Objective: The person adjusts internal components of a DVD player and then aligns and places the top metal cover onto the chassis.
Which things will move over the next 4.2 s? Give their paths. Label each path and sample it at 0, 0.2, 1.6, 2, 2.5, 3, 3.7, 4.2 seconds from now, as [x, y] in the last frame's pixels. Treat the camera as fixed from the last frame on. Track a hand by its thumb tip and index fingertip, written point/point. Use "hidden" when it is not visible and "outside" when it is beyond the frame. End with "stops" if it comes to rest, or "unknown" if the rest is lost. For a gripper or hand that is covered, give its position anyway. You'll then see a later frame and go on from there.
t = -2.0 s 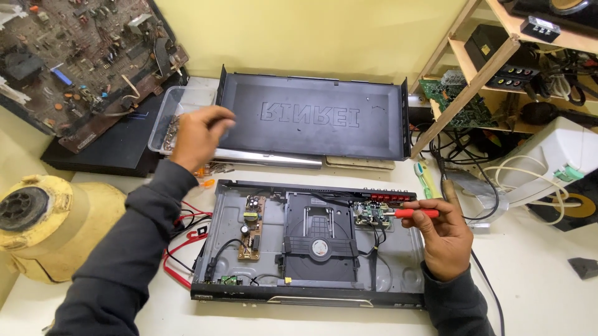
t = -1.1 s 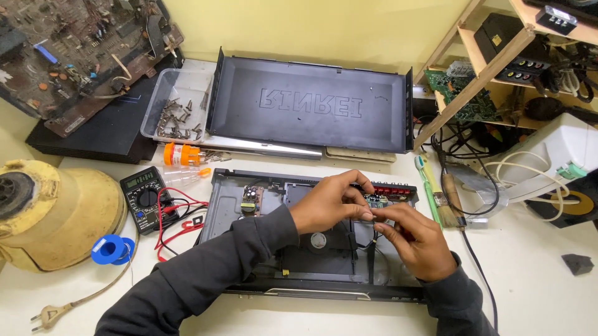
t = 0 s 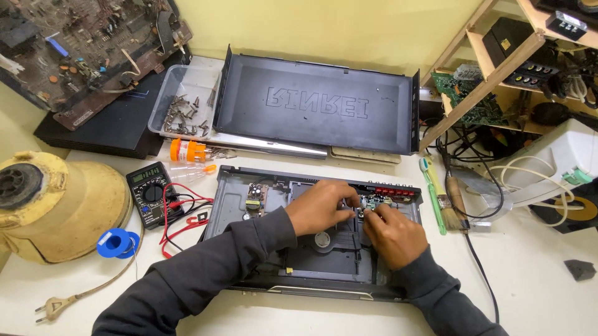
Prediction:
left hand: [352, 212]/[356, 206] [352, 207]/[358, 195] [359, 197]/[356, 190] [360, 197]/[355, 193] [361, 198]/[363, 180] [361, 199]/[358, 189] [361, 198]/[359, 188] [359, 198]/[364, 180]

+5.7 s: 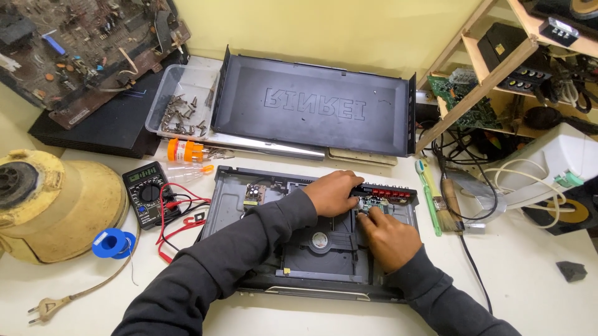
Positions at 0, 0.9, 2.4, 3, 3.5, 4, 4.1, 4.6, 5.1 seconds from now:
left hand: [357, 199]/[358, 189] [355, 196]/[362, 180] [355, 198]/[363, 182] [356, 196]/[363, 181] [355, 196]/[363, 181] [355, 197]/[363, 181] [356, 198]/[363, 181] [362, 212]/[372, 184] [364, 231]/[371, 180]
right hand: [372, 225]/[363, 212] [373, 206]/[372, 192] [367, 204]/[364, 179] [370, 205]/[364, 187] [366, 209]/[362, 196] [364, 210]/[363, 198] [372, 206]/[365, 192] [378, 210]/[373, 201] [379, 211]/[374, 203]

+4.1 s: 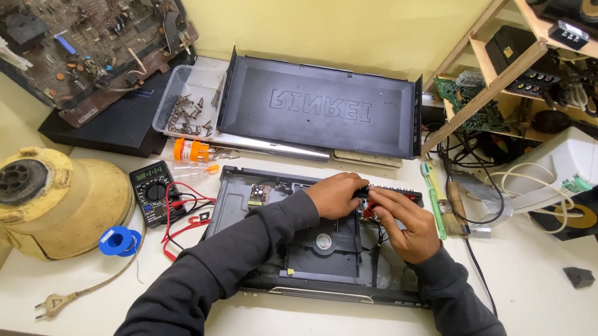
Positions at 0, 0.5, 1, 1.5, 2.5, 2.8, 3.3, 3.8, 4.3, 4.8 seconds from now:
left hand: [360, 200]/[367, 183] [366, 214]/[377, 186] [368, 233]/[376, 182] [366, 223]/[372, 186] [366, 225]/[374, 180] [366, 225]/[373, 178] [366, 223]/[372, 175] [366, 225]/[371, 177] [367, 226]/[371, 177] [357, 208]/[369, 182]
right hand: [377, 209]/[370, 194] [383, 212]/[378, 203] [384, 214]/[379, 205] [378, 214]/[377, 205] [382, 215]/[377, 197] [377, 216]/[374, 205] [382, 213]/[374, 201] [375, 216]/[371, 206] [372, 222]/[374, 206] [378, 212]/[374, 202]

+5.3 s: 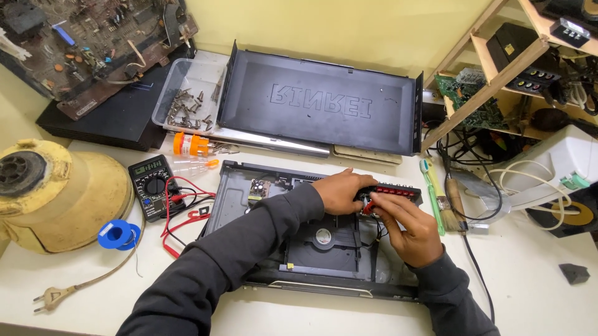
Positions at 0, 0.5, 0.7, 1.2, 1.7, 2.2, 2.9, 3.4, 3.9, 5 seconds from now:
red-handled screwdriver: [370, 206] [397, 203] hidden hidden hidden hidden hidden [385, 209] [373, 212] [370, 212]
right hand: [376, 209]/[371, 197] [413, 196]/[406, 182] [398, 213]/[390, 203] [387, 223]/[387, 217] [382, 223]/[386, 216] [383, 220]/[388, 217] [402, 213]/[387, 196] [382, 210]/[386, 202] [374, 211]/[373, 205] [367, 215]/[364, 202]

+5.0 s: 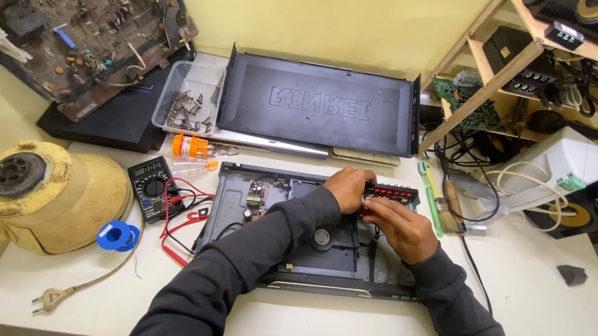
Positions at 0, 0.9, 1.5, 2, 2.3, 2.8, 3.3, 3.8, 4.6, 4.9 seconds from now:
right hand: [365, 215]/[362, 202] [373, 217]/[370, 202] [379, 210]/[373, 202] [377, 214]/[375, 202] [376, 212]/[374, 203] [381, 207]/[376, 197] [381, 209]/[379, 199] stops

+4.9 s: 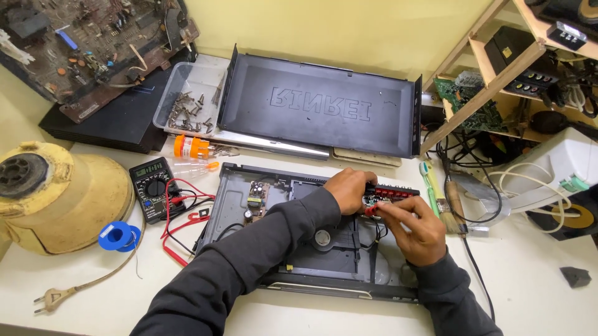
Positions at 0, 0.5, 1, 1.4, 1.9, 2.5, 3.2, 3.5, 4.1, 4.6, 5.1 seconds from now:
red-handled screwdriver: [371, 209] [372, 209] [373, 209] [373, 207] [397, 203] [418, 206] [399, 218] [400, 216] [393, 223] stops
left hand: [364, 211]/[373, 184] [364, 212]/[374, 183] [365, 211]/[374, 184] [365, 211]/[374, 184] [364, 207]/[374, 181] [332, 188]/[342, 167] [253, 180]/[256, 160] stops
right hand: [384, 211]/[382, 203] [387, 215]/[375, 200] [386, 209]/[379, 196] [378, 211]/[376, 195] [406, 203]/[414, 190] [407, 214]/[409, 197] [389, 226]/[386, 214] [393, 223]/[387, 212] [390, 226]/[384, 215] stops

